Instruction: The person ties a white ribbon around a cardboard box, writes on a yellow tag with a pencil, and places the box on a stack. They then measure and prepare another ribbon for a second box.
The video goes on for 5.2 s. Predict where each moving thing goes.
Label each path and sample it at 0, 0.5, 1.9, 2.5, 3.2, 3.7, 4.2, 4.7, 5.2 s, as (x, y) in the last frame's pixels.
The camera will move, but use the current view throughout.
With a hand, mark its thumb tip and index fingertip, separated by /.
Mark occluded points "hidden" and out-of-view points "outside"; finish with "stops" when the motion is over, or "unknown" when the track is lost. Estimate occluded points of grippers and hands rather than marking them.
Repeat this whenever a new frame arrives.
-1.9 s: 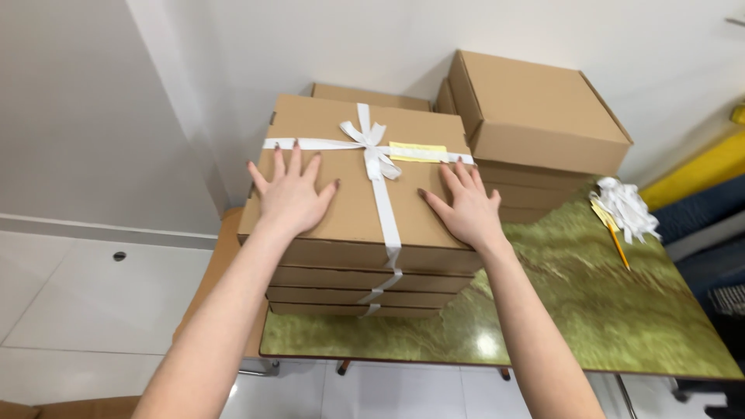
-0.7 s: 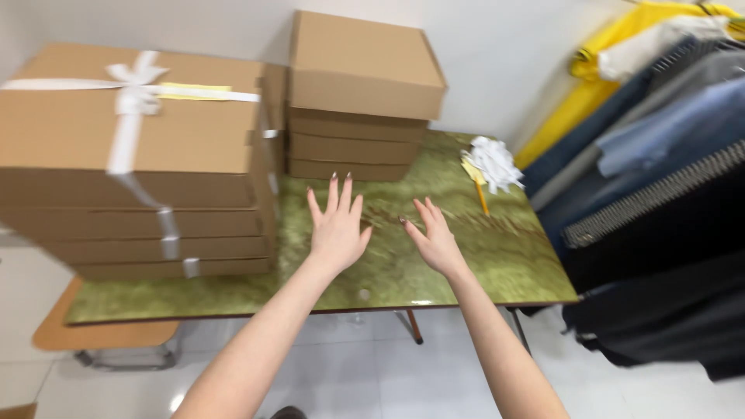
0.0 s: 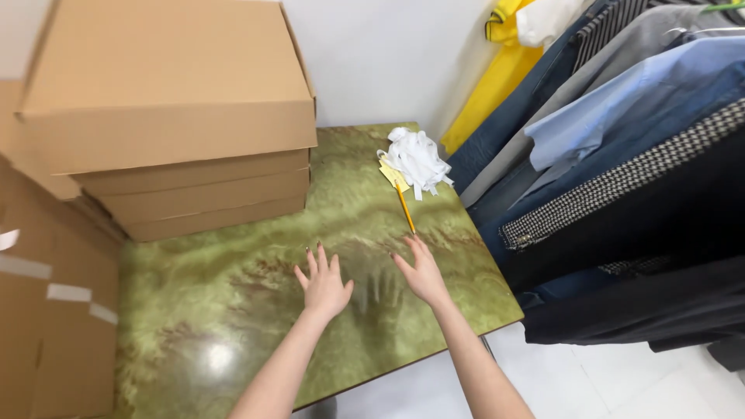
yellow pencil: (405, 207) (405, 200) (375, 162) stops
long white ribbon: hidden hidden hidden (407, 151) (412, 124) (415, 123) (421, 156) (397, 174) (366, 223)
left hand: (351, 284)/(334, 258) (351, 244)/(329, 227) (351, 228)/(331, 214) (352, 229)/(331, 214) (352, 229)/(332, 214) (412, 163)/(380, 133) (418, 165)/(423, 169) (396, 152)/(407, 169) (342, 193)/(352, 202)
right hand: (393, 255)/(403, 239) (405, 222)/(416, 214) (382, 172)/(388, 170) (405, 158)/(411, 157) (419, 109)/(425, 118) (429, 113)/(431, 117) (442, 144)/(434, 141) (392, 215)/(393, 199) (390, 231)/(386, 218)

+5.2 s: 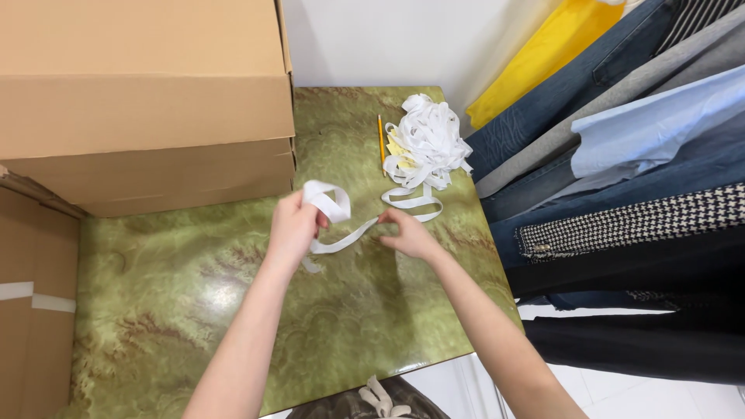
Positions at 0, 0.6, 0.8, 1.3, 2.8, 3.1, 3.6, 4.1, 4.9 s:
long white ribbon: (349, 237) (367, 233) (372, 265) (384, 286) (373, 261) (369, 276) (376, 276) (370, 261) (381, 284)
left hand: (316, 208)/(328, 221) (350, 265)/(337, 239) (363, 263)/(358, 237) (347, 272)/(343, 270) (368, 235)/(382, 257) (388, 257)/(391, 264) (359, 264)/(368, 286) (384, 255)/(385, 273) (395, 251)/(405, 267)
right hand: (381, 241)/(379, 223) (389, 248)/(392, 248) (375, 270)/(372, 268) (381, 209)/(391, 212) (354, 295)/(349, 302) (391, 277)/(376, 270) (384, 235)/(379, 250) (410, 284)/(376, 266) (356, 321)/(354, 333)

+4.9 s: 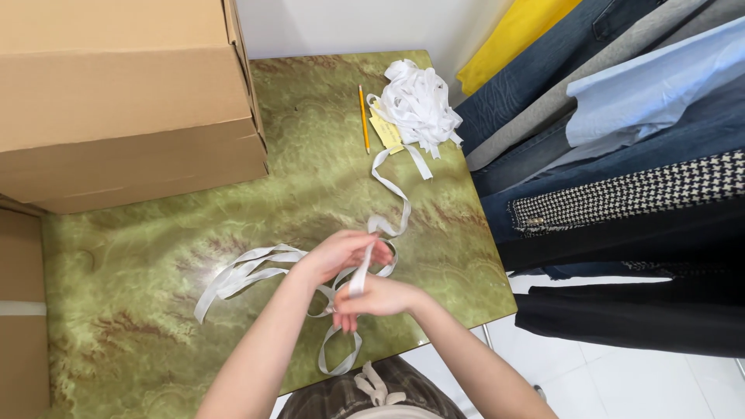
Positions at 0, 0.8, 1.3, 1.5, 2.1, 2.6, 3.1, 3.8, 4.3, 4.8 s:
long white ribbon: (362, 268) (347, 264) (332, 233) (317, 248) (295, 220) (282, 251) (284, 296) (286, 308) (281, 290) (273, 276)
left hand: (376, 232)/(388, 249) (324, 296)/(318, 307) (265, 251)/(263, 261) (289, 260)/(287, 268) (147, 285)/(151, 287) (249, 310)/(247, 314) (236, 318)/(237, 333) (164, 268)/(154, 263) (235, 300)/(230, 278) (221, 307)/(208, 304)
right hand: (337, 309)/(335, 321) (449, 169)/(448, 153) (431, 218)/(444, 191) (337, 242)/(335, 203) (434, 165)/(438, 170) (301, 272)/(282, 223) (319, 279)/(332, 288) (328, 273)/(340, 279) (317, 261)/(322, 268) (327, 245)/(331, 253)

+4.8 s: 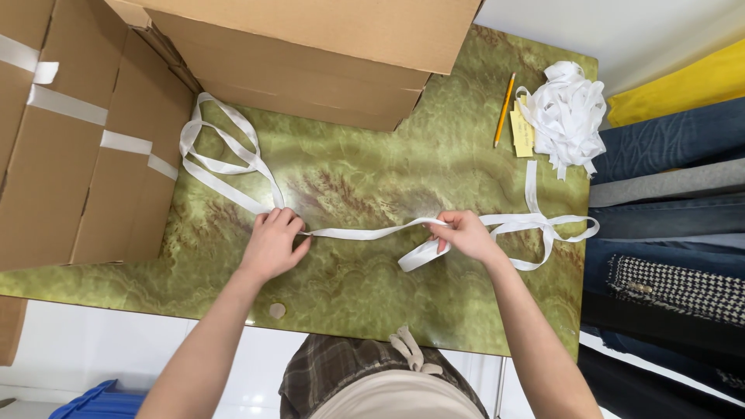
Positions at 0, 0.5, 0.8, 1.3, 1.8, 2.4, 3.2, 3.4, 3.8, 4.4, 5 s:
long white ribbon: (367, 235) (354, 204) (370, 201) (373, 198) (368, 208) (370, 209) (369, 205) (370, 197) (370, 192) (368, 189) (357, 196)
left hand: (308, 242)/(298, 234) (234, 193)/(225, 183) (299, 205)/(292, 180) (302, 204)/(303, 187) (289, 199)/(288, 201) (310, 209)/(308, 187) (272, 199)/(260, 177) (259, 194)/(246, 171) (252, 191)/(237, 169) (318, 208)/(306, 179) (308, 215)/(301, 186)
right hand: (431, 229)/(431, 238) (435, 221)/(437, 223) (429, 223)/(431, 222) (434, 219)/(434, 219) (432, 222)/(432, 222) (428, 220)/(428, 220) (453, 222)/(454, 220) (464, 216)/(466, 212) (477, 208)/(490, 194) (393, 219)/(406, 192) (386, 220)/(398, 192)

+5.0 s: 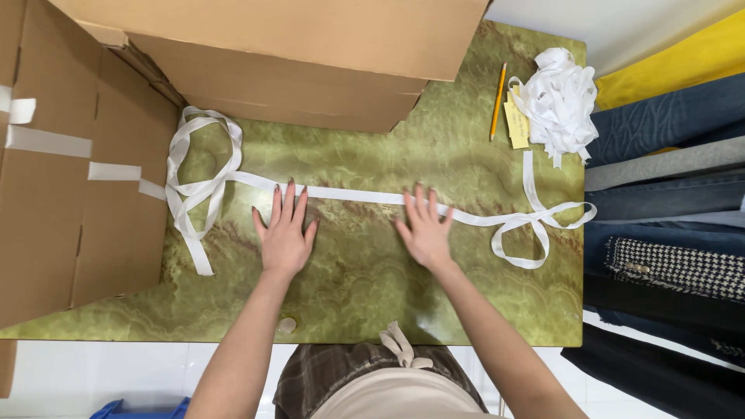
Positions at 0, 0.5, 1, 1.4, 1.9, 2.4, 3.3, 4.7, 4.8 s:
plain cardboard box: (285, 29) (285, 29) (285, 29) (285, 29) (285, 29) (285, 29) (285, 29) outside outside
left hand: (316, 221)/(306, 192) (309, 223)/(296, 195) (292, 227)/(278, 200) (284, 233)/(268, 207) (302, 247)/(283, 217) (300, 322)/(275, 279) unknown
right hand: (395, 219)/(404, 190) (438, 209)/(459, 188) (435, 207)/(456, 186) (440, 213)/(461, 191) (428, 234)/(449, 203) (421, 321)/(455, 274) (358, 291)/(532, 196) (388, 23)/outside (396, 1)/outside

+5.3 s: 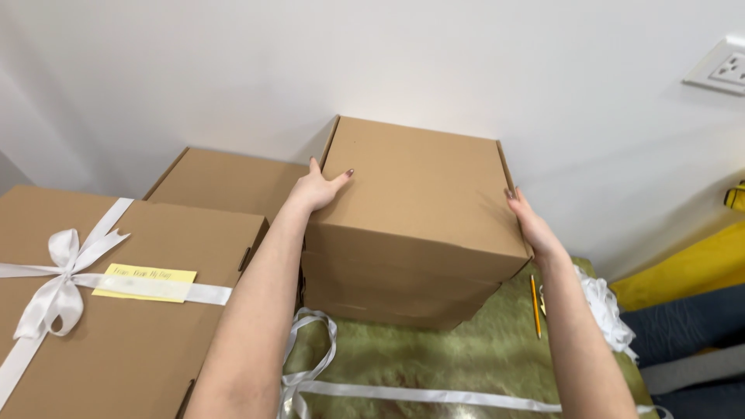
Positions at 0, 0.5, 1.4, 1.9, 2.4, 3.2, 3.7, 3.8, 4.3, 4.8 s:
long white ribbon: (431, 396) (431, 396) (431, 396) (431, 396) (431, 396) (431, 396) (329, 385) (345, 394) (392, 389) (444, 371)
plain cardboard box: (419, 196) (419, 204) (465, 347) outside outside (463, 408) stops
left hand: (355, 172)/(313, 159) (350, 191)/(322, 160) (364, 358)/(341, 300) outside outside (329, 418)/outside (348, 405)/(340, 402) (363, 403)/(358, 398) (420, 393)/(427, 403) (432, 400)/(433, 385)
right hand: (506, 190)/(514, 184) (511, 209)/(510, 195) (604, 415)/(610, 360) outside outside (549, 408)/(560, 381) (459, 416)/(452, 397) outside/(427, 398) outside (515, 406)/(512, 407)

